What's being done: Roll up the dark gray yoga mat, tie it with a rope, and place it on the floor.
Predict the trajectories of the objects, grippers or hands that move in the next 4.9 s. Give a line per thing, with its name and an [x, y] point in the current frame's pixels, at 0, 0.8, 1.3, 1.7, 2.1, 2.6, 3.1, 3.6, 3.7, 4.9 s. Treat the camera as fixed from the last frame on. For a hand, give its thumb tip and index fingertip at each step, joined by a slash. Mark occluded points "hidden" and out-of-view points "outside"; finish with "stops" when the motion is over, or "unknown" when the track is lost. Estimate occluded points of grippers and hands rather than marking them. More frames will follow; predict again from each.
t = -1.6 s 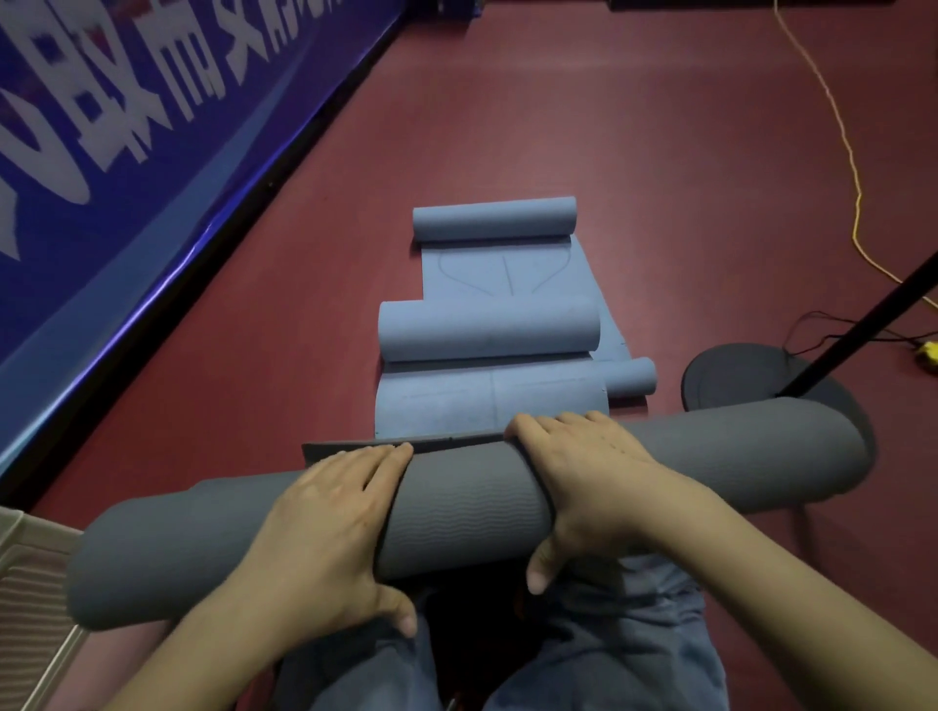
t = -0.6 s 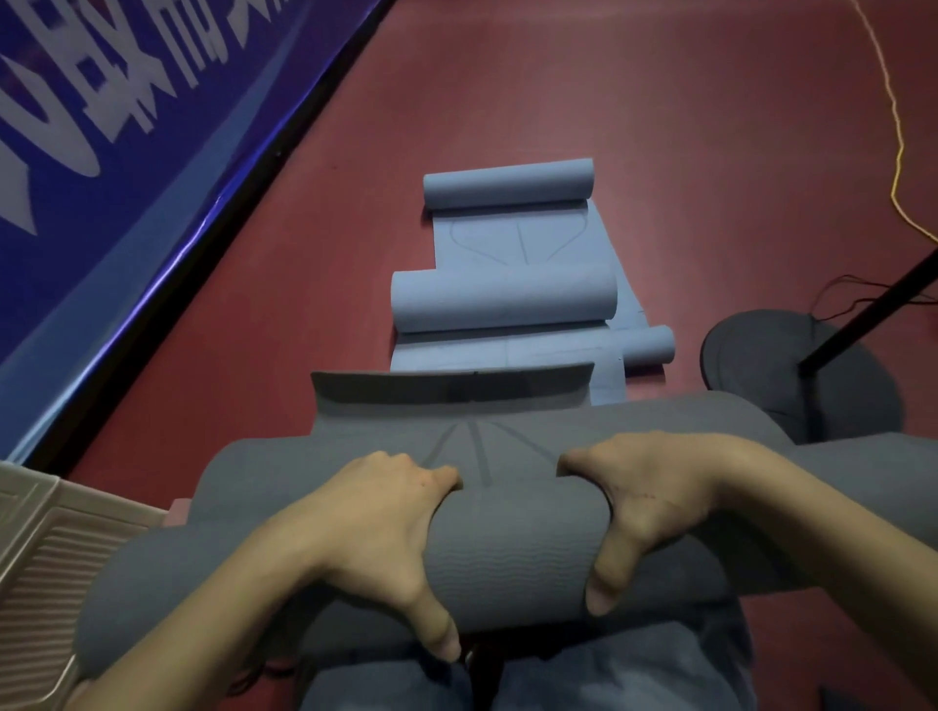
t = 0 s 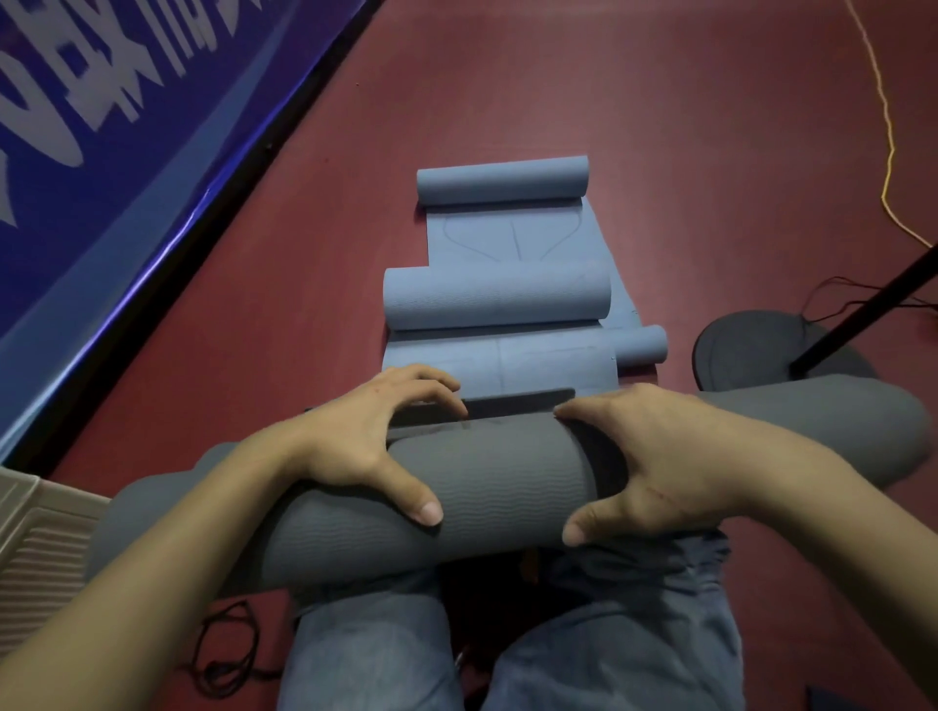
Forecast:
dark gray yoga mat: [506, 484] [489, 462] [499, 502] [514, 542] [510, 502] [515, 491] [500, 462] [513, 497] [511, 525] [460, 476]
left hand: [434, 521]/[470, 418] [412, 582]/[407, 404] [415, 607]/[399, 481] [439, 675]/[418, 537] [430, 595]/[439, 496] [434, 528]/[438, 435] [424, 585]/[420, 396] [426, 608]/[413, 473] [421, 641]/[414, 507] [413, 582]/[361, 415]
right hand: [560, 544]/[552, 426] [545, 529]/[538, 413] [578, 573]/[546, 443] [625, 642]/[582, 509] [597, 567]/[594, 457] [601, 607]/[586, 434] [577, 546]/[569, 428] [613, 577]/[589, 473] [630, 603]/[591, 514] [555, 588]/[555, 441]

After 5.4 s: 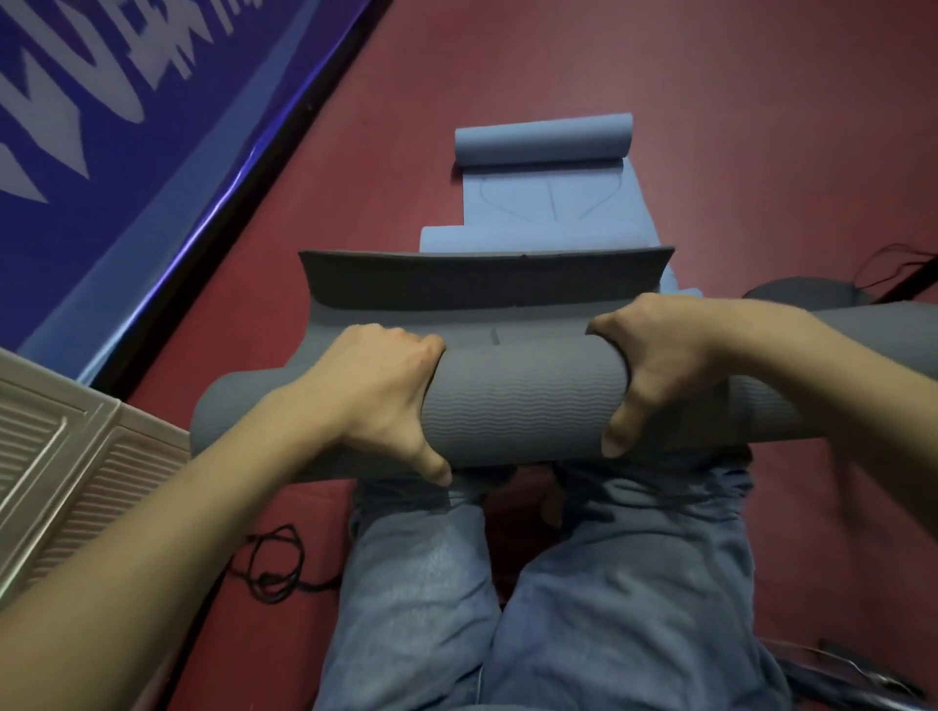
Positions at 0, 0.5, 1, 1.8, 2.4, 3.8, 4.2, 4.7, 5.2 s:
dark gray yoga mat: [525, 384] [539, 439] [533, 430] [512, 382] [534, 386] [520, 399] [514, 381] [523, 423] [514, 389]
left hand: [455, 483]/[425, 378] [464, 569]/[438, 455] [441, 479]/[467, 422] [457, 472]/[435, 326] [461, 466]/[450, 375] [467, 344]/[456, 328] [458, 447]/[460, 323] [467, 468]/[458, 411] [472, 400]/[454, 380]
right hand: [610, 463]/[603, 376] [675, 538]/[614, 469] [608, 447]/[611, 357] [538, 306]/[577, 343] [545, 309]/[590, 339] [560, 317]/[586, 356] [553, 284]/[587, 323] [537, 317]/[571, 338] [566, 385]/[521, 397]

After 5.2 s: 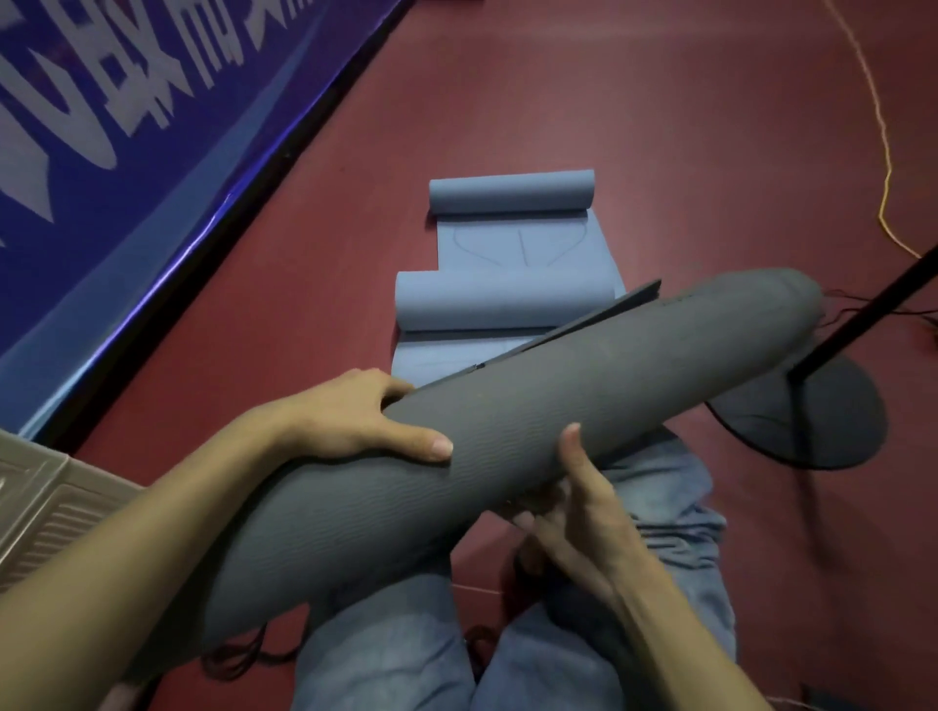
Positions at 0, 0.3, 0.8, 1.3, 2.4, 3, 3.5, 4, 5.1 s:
dark gray yoga mat: [491, 432] [560, 256] [504, 345] [501, 423] [460, 437] [470, 449] stops
black rope: [236, 632] [236, 632] [236, 632] [236, 632] [236, 632] [236, 632] [236, 632] [230, 627] [322, 339]
left hand: [450, 453]/[431, 429] [436, 386]/[430, 274] [481, 451]/[468, 374] [476, 495]/[455, 413] [449, 480]/[448, 386] [299, 438]/[307, 431] [285, 586]/[277, 608] [187, 497]/[170, 523] [282, 364]/[282, 379]
right hand: [543, 436]/[498, 444] [558, 309]/[581, 271] [499, 492]/[508, 394] [501, 456]/[555, 302] [408, 466]/[419, 366] [433, 283]/[435, 329] [394, 412]/[408, 423] [342, 413]/[358, 425] [318, 372]/[269, 309]

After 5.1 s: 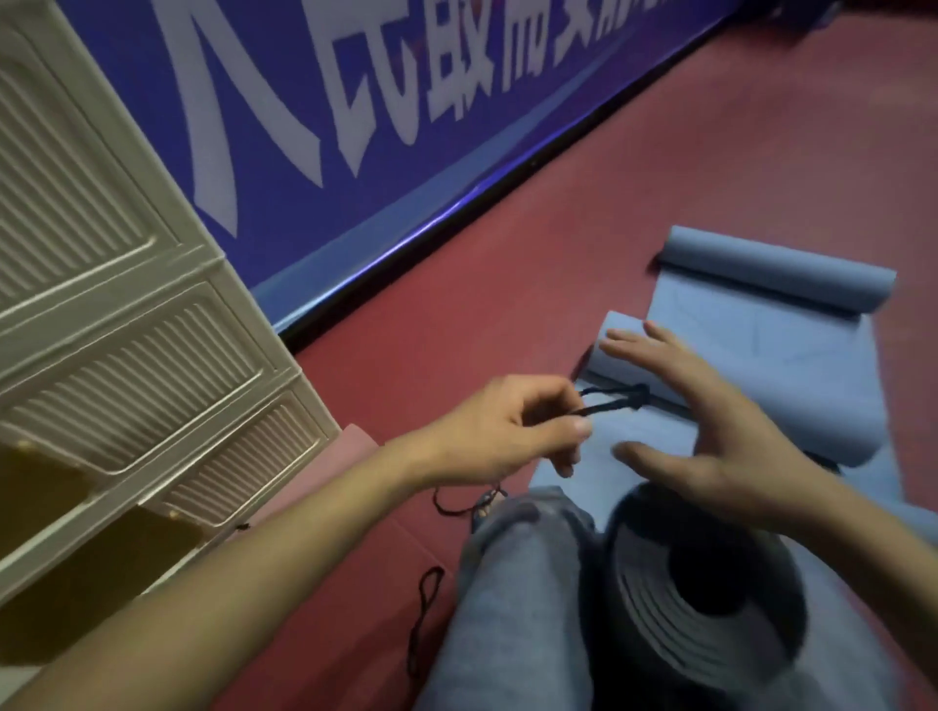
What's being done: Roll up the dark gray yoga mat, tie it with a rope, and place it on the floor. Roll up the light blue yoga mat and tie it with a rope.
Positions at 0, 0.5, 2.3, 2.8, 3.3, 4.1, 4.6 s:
dark gray yoga mat: [701, 594] [701, 594] [644, 578] [624, 418] [450, 319] [319, 584] [325, 554]
black rope: [604, 400] [811, 681] hidden [738, 612] [506, 602] [310, 594] [314, 585]
left hand: [584, 427]/[574, 440] [739, 602]/[610, 552] [661, 698]/[640, 644] [715, 614]/[619, 467] [407, 527]/[329, 382] [304, 608]/[301, 602] [431, 556]/[424, 558]
right hand: [616, 453]/[600, 364] [880, 694]/outside [726, 653]/[712, 628] [767, 560]/[725, 486] [706, 553]/[692, 505] [646, 601]/[639, 594] [643, 586]/[650, 595]

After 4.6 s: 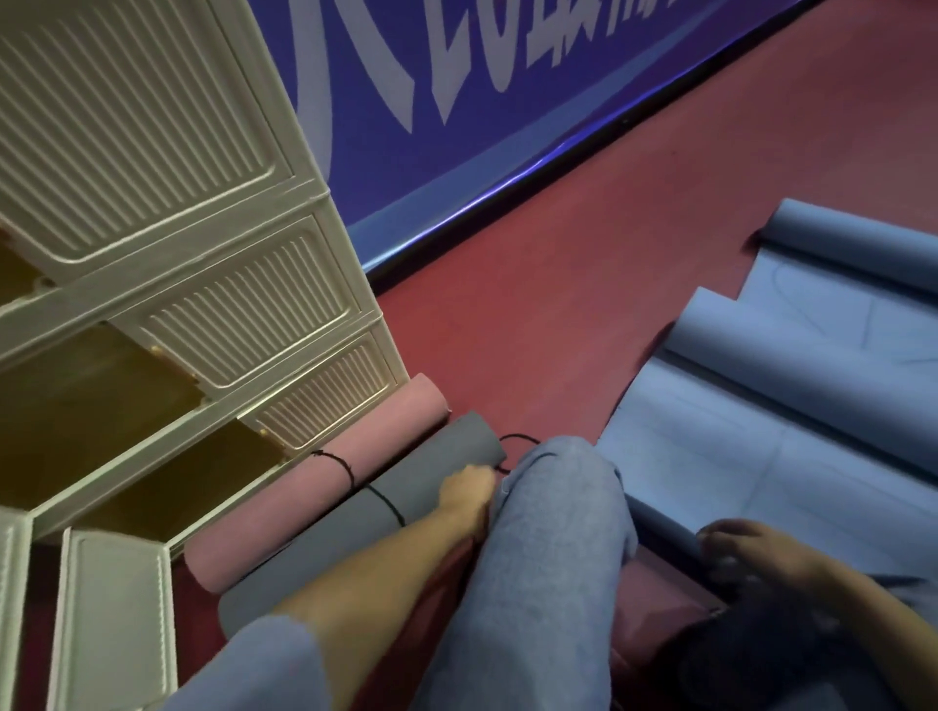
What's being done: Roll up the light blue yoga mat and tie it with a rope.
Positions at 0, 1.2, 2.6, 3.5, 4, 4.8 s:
light blue yoga mat: [784, 425] [785, 457] [844, 444] [881, 529] [847, 546] [845, 549]
left hand: [494, 492]/[487, 495] [673, 558]/[679, 544] [784, 482]/[801, 475] [752, 554]/[717, 530] [766, 614]/[702, 592] [739, 650]/[728, 610]
right hand: [706, 548]/[712, 558] [820, 510]/[818, 523] [874, 549]/[880, 488] outside outside outside

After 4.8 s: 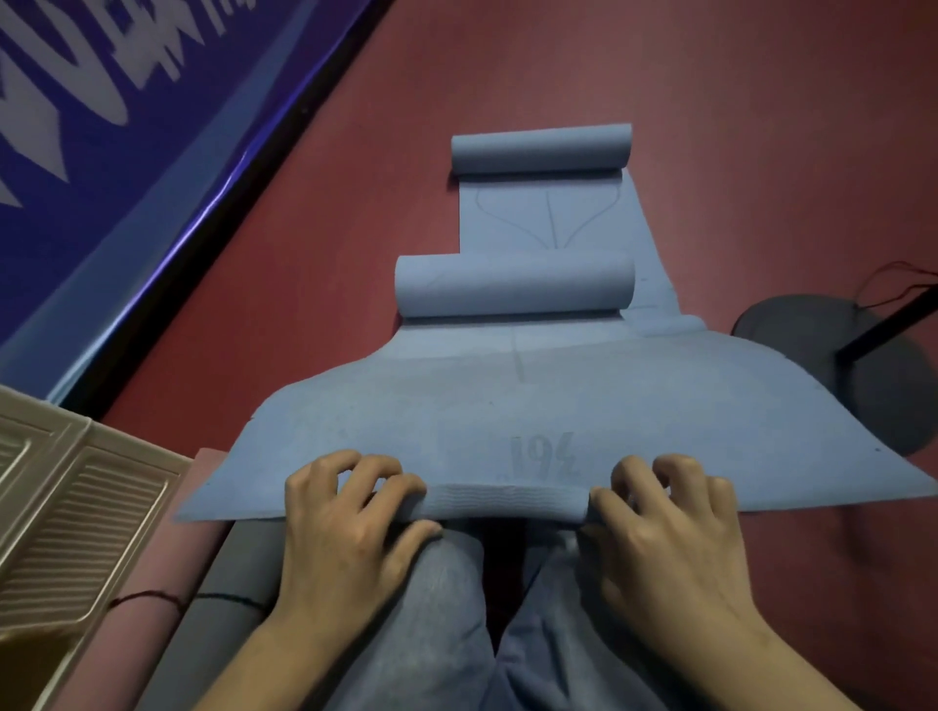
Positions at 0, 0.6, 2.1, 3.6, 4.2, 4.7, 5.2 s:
light blue yoga mat: [520, 388] [519, 382] [518, 413] [528, 426] [529, 422] [528, 420] [528, 410]
left hand: [433, 519]/[412, 497] [422, 495]/[411, 494] [418, 510]/[399, 528] [419, 498]/[404, 528] [445, 504]/[407, 513] [472, 560]/[419, 518] [461, 481]/[422, 494]
right hand: [610, 538]/[624, 529] [599, 483]/[606, 486] [601, 558]/[606, 523] [613, 527]/[633, 512] [595, 554]/[634, 541] [598, 532]/[633, 532] [600, 489]/[626, 491]

